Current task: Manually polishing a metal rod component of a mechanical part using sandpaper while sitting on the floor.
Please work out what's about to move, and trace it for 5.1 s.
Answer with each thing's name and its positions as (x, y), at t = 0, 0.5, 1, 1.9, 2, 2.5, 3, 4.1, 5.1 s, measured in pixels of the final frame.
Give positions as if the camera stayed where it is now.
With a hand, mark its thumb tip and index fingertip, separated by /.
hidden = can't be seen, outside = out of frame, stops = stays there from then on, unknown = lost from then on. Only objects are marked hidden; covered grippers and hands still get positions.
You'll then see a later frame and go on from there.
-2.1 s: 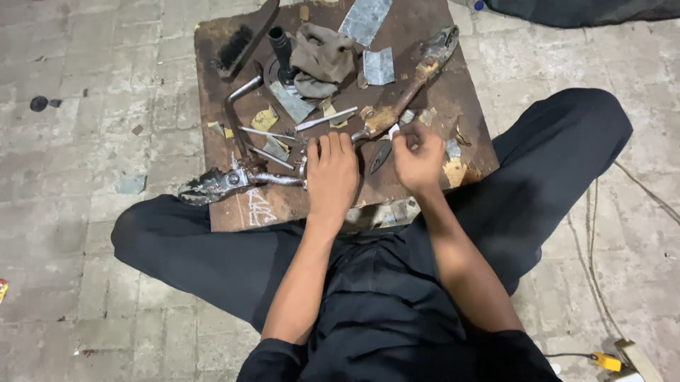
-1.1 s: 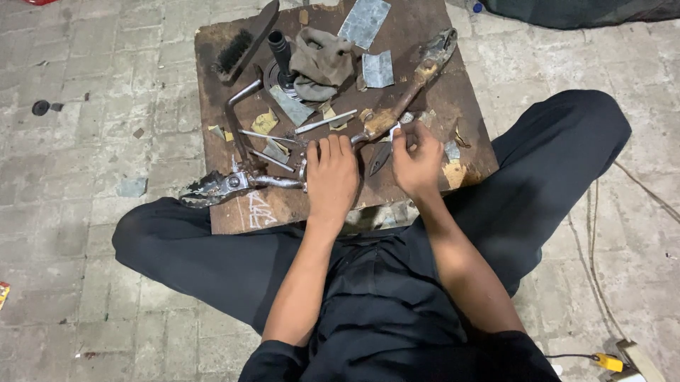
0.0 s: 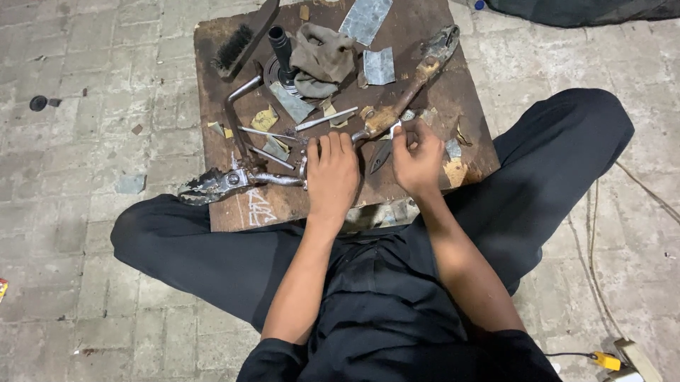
small folded sandpaper piece: (395, 129) (397, 129) (395, 129) (400, 132) (401, 126) (398, 116) (399, 112) (400, 114) hidden
left hand: (348, 142)/(341, 141) (350, 141)/(341, 142) (349, 140)/(341, 145) (349, 141)/(342, 142) (353, 142)/(342, 145) (358, 143)/(343, 143) (358, 141)/(343, 145) (356, 143)/(343, 148) (364, 169)/(349, 135)
right hand: (401, 128)/(396, 133) (398, 128)/(396, 130) (400, 127)/(395, 133) (405, 133)/(397, 133) (406, 126)/(400, 125) (404, 115)/(402, 114) (402, 114)/(403, 114) (400, 115)/(396, 112) (414, 153)/(413, 148)

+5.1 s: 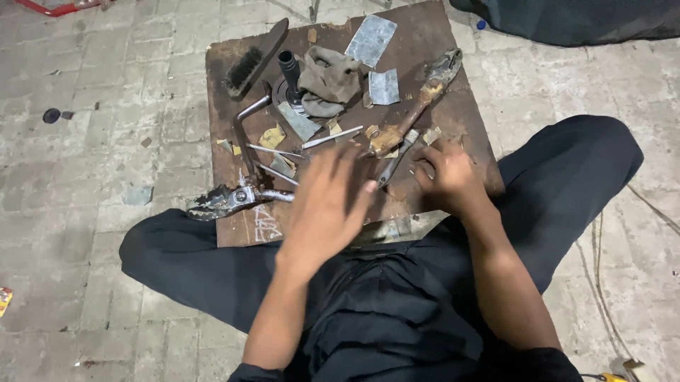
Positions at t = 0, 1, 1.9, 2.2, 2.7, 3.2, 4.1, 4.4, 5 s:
small folded sandpaper piece: hidden (411, 138) (387, 155) (381, 157) (382, 157) (382, 156) (398, 145) (388, 155) (384, 157)
left hand: (371, 184)/(356, 151) (337, 193)/(325, 179) (325, 179)/(320, 185) stops
right hand: (419, 167)/(418, 161) (426, 129)/(426, 132) (388, 155)/(387, 156) (382, 160)/(383, 159) (385, 159)/(385, 160) (382, 161)/(384, 160) (394, 153)/(399, 149) (387, 157)/(393, 155) (387, 156)/(391, 159)

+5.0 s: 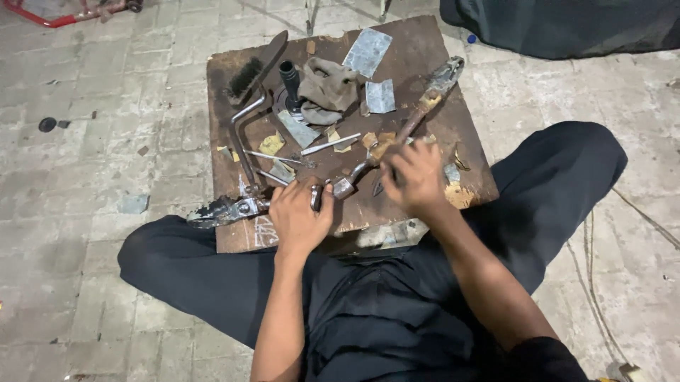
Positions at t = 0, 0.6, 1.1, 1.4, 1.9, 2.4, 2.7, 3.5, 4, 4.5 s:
small folded sandpaper piece: (384, 162) (397, 151) (400, 150) (389, 159) (385, 161) (382, 163) (384, 161) (414, 138) (390, 157) (380, 163)
right hand: (387, 161)/(391, 164) (392, 156)/(397, 152) (395, 147)/(405, 140) (387, 160)/(387, 162) (384, 166)/(383, 163) (382, 164)/(381, 165) (385, 166)/(387, 162) (426, 135)/(422, 134) (389, 156)/(390, 154) (384, 169)/(385, 161)

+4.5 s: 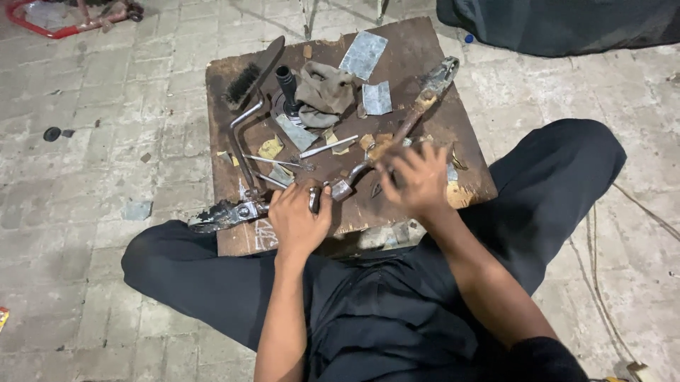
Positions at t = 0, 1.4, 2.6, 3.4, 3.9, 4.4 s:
small folded sandpaper piece: (379, 163) (378, 164) (390, 158) (391, 160) (394, 152) (386, 162)
right hand: (383, 169)/(384, 162) (377, 166)/(380, 170) (388, 159)/(391, 160) (389, 160)/(393, 162) (392, 153)/(399, 159) (387, 159)/(391, 162)

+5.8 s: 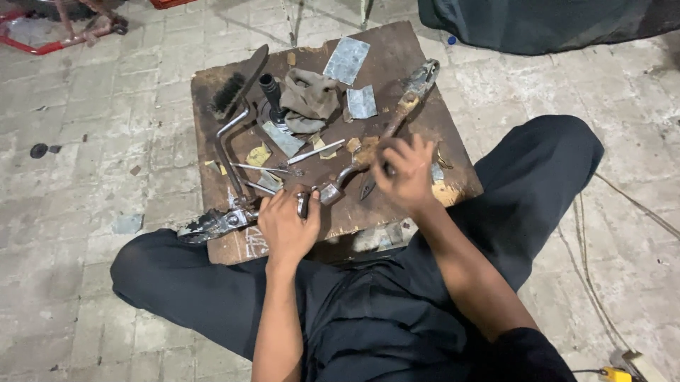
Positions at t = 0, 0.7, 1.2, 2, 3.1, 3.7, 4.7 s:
small folded sandpaper piece: (376, 162) (362, 169) (367, 168) (367, 168) (378, 163) (379, 156) (382, 153)
right hand: (374, 162)/(377, 161) (361, 171)/(365, 176) (364, 167)/(370, 174) (366, 171)/(373, 177) (376, 163)/(379, 162) (379, 156)/(383, 156) (385, 155)/(379, 149)

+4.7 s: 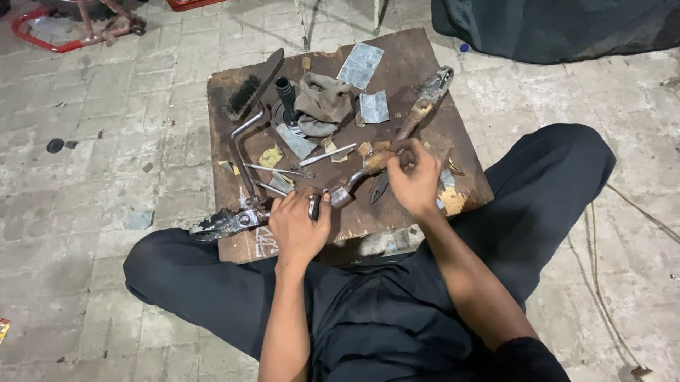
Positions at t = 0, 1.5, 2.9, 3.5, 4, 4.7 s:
small folded sandpaper piece: (392, 156) (386, 155) (382, 148) (381, 161) (379, 161) (388, 153)
right hand: (396, 159)/(389, 152) (386, 154)/(390, 154) (384, 148)/(392, 123) (375, 159)/(395, 121) (378, 161)/(394, 120) (387, 154)/(395, 124)

